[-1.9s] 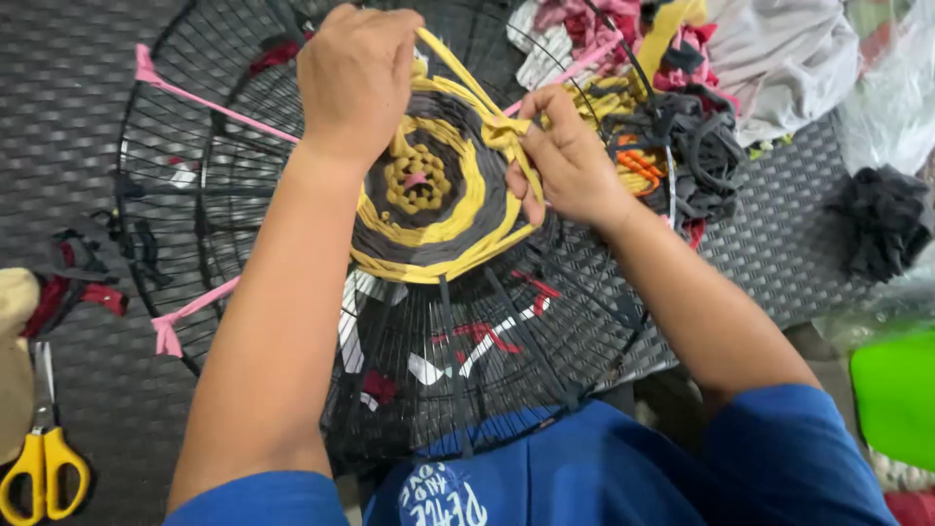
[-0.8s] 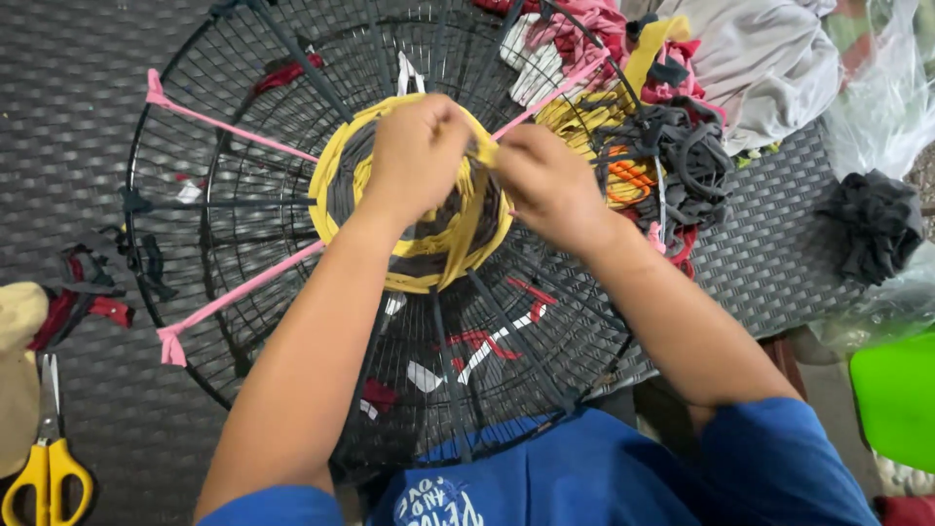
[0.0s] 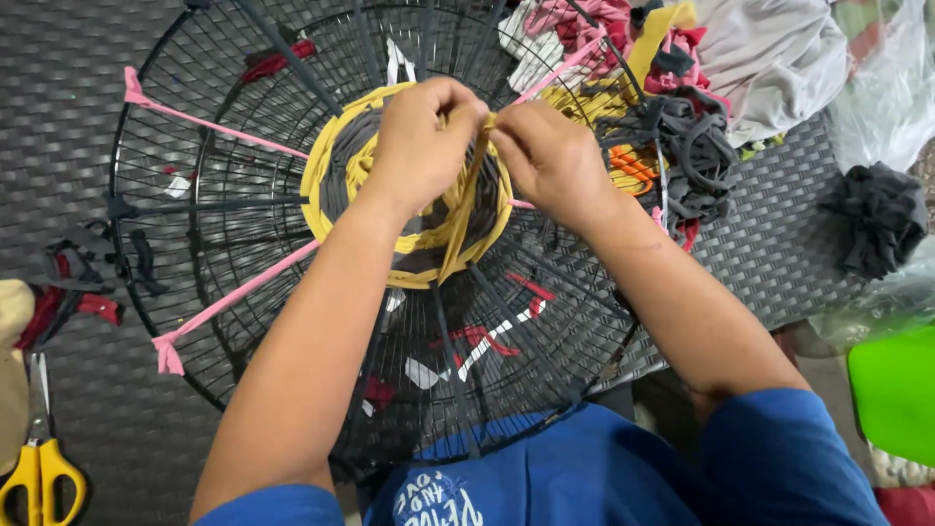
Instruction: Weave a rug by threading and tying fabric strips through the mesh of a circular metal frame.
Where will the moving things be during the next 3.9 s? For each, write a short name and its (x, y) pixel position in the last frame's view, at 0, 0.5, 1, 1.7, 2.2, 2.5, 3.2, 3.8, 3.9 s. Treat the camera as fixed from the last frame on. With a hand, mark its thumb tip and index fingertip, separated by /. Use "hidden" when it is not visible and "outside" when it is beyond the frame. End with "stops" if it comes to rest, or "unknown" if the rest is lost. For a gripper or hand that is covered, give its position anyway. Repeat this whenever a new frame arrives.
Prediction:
yellow fabric strip: (479, 149) (465, 119) (446, 135) (457, 121) (461, 119) (443, 128) (465, 134) (442, 128) (438, 123)
left hand: (474, 114)/(480, 124) (458, 75)/(457, 71) (415, 53)/(407, 37) (443, 60)/(428, 24) (404, 44)/(394, 14) (416, 52)/(390, 20) (456, 126)/(465, 121) (434, 82)/(423, 76) (417, 74)/(394, 53)
right hand: (500, 133)/(499, 130) (501, 118)/(472, 118) (477, 151)/(476, 156) (487, 96)/(470, 133) (491, 117)/(486, 124) (471, 137)/(466, 142) (491, 126)/(479, 129) (459, 145)/(455, 143) (458, 148)/(447, 138)

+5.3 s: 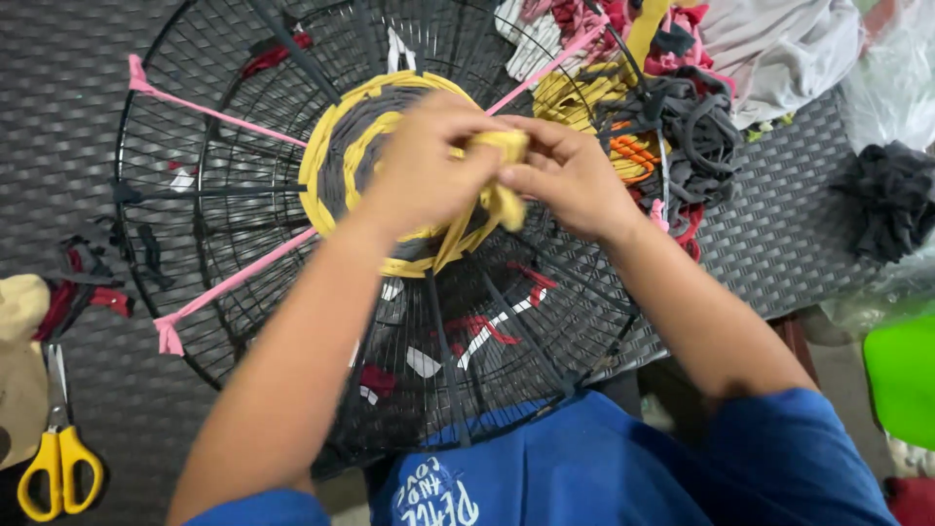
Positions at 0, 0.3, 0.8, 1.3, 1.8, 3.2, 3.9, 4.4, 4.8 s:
yellow fabric strip: (501, 168) (536, 179) (502, 276) (519, 235) (534, 242) (564, 118) (546, 145) (529, 146) (505, 92)
left hand: (497, 155)/(506, 134) (491, 196)/(506, 140) (494, 242)/(492, 221) (494, 251)/(485, 233) (491, 237)/(484, 233) (489, 249)/(495, 230) (500, 149)/(511, 143) (510, 150)/(528, 100) (494, 78)/(499, 69)
right hand: (496, 175)/(499, 120) (543, 179)/(558, 132) (509, 265)/(497, 257) (541, 239)/(526, 201) (543, 227)/(552, 216) (588, 87)/(585, 71) (574, 127)/(569, 115) (549, 161)/(532, 128) (557, 169)/(532, 152)

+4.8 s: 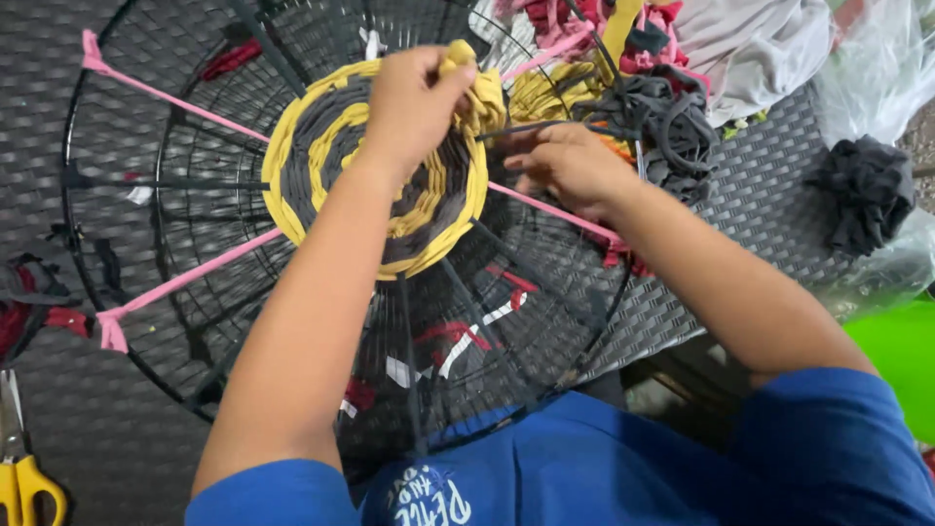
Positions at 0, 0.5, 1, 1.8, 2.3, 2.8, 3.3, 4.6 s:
yellow fabric strip: (476, 91) (466, 45) (475, 53) (371, 13) (302, 46) (375, 30) outside (245, 71)
round wire frame with woven rug: (375, 171) (377, 186) (378, 196) (378, 192) (380, 192) (378, 194) (400, 194) (381, 181)
left hand: (465, 76)/(469, 69) (440, 31)/(443, 21) (442, 70)/(456, 78) (366, 12)/outside outside/(303, 9) outside (329, 10)/outside (220, 60)/(148, 25)
right hand: (533, 164)/(507, 149) (483, 67)/(441, 25) (474, 63)/(481, 48) (483, 42)/(468, 38) (441, 95)/(445, 90) (389, 64)/outside (379, 1)/outside (254, 71)/(241, 61)

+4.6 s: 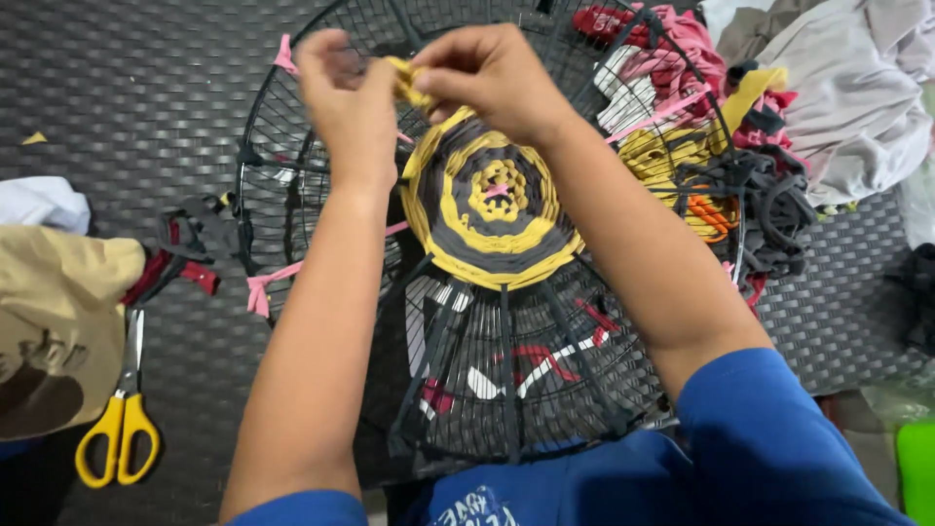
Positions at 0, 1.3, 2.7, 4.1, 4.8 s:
yellow fabric strip: (408, 82) (391, 232) (406, 200) (454, 221) (382, 245)
left hand: (387, 70)/(344, 36) (420, 121)/(419, 123) (456, 109)/(441, 109) (401, 139)/(405, 121) (378, 189)/(402, 184)
right hand: (421, 83)/(412, 73) (415, 253)/(407, 248) (408, 248)/(389, 228) (483, 240)/(468, 232) (404, 280)/(385, 264)

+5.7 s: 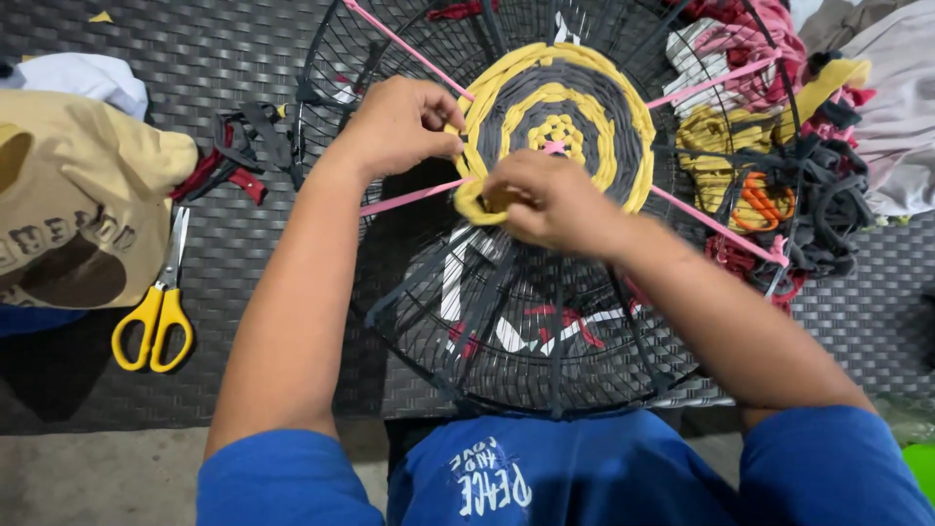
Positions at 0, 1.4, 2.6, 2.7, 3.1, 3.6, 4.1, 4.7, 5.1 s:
yellow fabric strip: (475, 202) (604, 142) (511, 198) (513, 197) (534, 214) (507, 226) (496, 218) (496, 234) (552, 227)
round wire frame with woven rug: (555, 146) (548, 148) (583, 139) (586, 139) (582, 149) (570, 150) (573, 145) (570, 158) (562, 148)
left hand: (450, 153)/(457, 133) (473, 192)/(476, 192) (472, 196)/(476, 200) (477, 191)/(478, 198) (475, 215)/(485, 205) (467, 221)/(475, 220) (471, 222)/(465, 223) (468, 229)/(474, 224) (462, 224)/(472, 222)
right hand: (514, 206)/(492, 197) (662, 111)/(655, 103) (514, 237)/(522, 239) (520, 232)/(522, 235) (562, 245)/(552, 246) (521, 262)/(527, 253) (509, 250)/(496, 238) (507, 251)/(509, 251) (572, 213)/(572, 226)

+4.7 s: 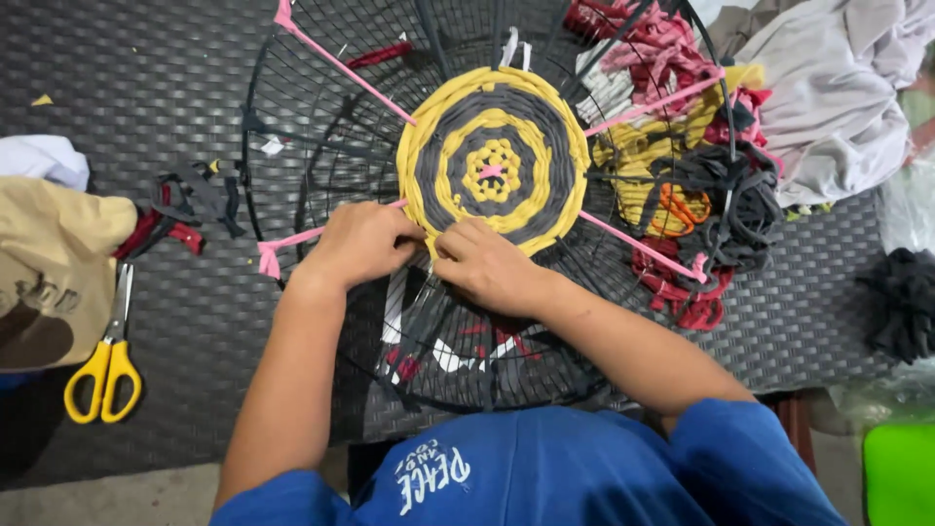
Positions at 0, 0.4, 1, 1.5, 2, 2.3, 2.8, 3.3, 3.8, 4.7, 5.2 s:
yellow fabric strip: (431, 251) (479, 238) (464, 257) (478, 252) (506, 224) (511, 219) (505, 260) (506, 248) (511, 239) (557, 186) (535, 184)
round wire frame with woven rug: (492, 171) (481, 163) (470, 162) (464, 161) (453, 160) (453, 160) (462, 155) (461, 152) stops
left hand: (407, 249)/(414, 243) (399, 245)/(409, 242) (411, 246)/(405, 222) (393, 223)/(377, 199) (412, 236)/(412, 205) (494, 238)/(502, 205) (479, 255)/(478, 261) (493, 257)/(498, 255) (498, 250)/(508, 244) (497, 243)/(507, 233) (528, 179)/(530, 173)
right hand: (436, 268)/(441, 266) (496, 223)/(497, 235) (488, 270)/(506, 259) (517, 266)/(521, 266) (553, 209)/(535, 201) (538, 214)/(531, 202) (537, 268)/(521, 257) (513, 270)/(500, 244) (530, 247)/(523, 245) (550, 202)/(548, 195) (557, 183)/(552, 183)

